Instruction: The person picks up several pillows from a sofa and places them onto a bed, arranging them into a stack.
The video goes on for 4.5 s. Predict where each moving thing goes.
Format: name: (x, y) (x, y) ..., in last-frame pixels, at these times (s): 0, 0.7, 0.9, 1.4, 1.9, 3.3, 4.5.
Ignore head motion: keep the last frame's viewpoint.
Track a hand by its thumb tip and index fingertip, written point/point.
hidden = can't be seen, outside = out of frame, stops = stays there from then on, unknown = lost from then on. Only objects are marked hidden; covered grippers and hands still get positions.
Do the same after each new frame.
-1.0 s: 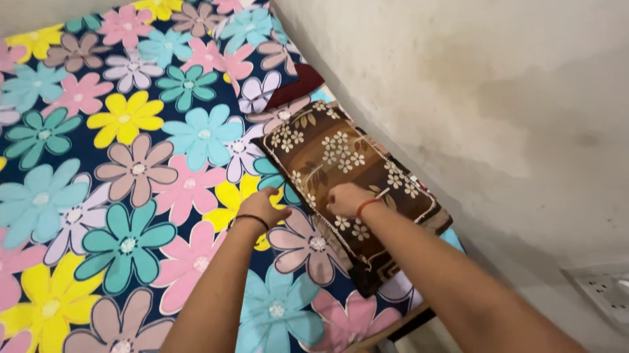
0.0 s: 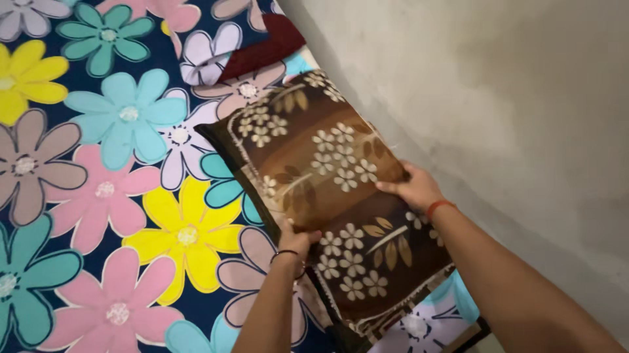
brown floral pillow: (339, 196) (318, 261) stops
left hand: (322, 232)/(297, 213) outside/(44, 340) outside unknown
right hand: (381, 190)/(392, 165) (151, 276)/(168, 262) outside outside unknown

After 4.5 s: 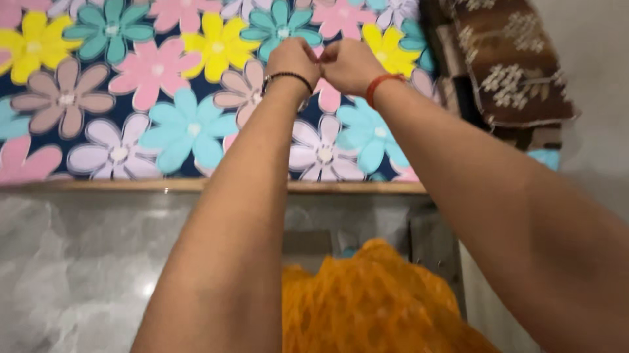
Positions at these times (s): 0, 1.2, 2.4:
left hand: (322, 70)/(314, 64) (264, 90)/(251, 83) (265, 92)/(255, 87)
right hand: (320, 68)/(324, 63) (261, 91)/(264, 85) (268, 98)/(268, 89)

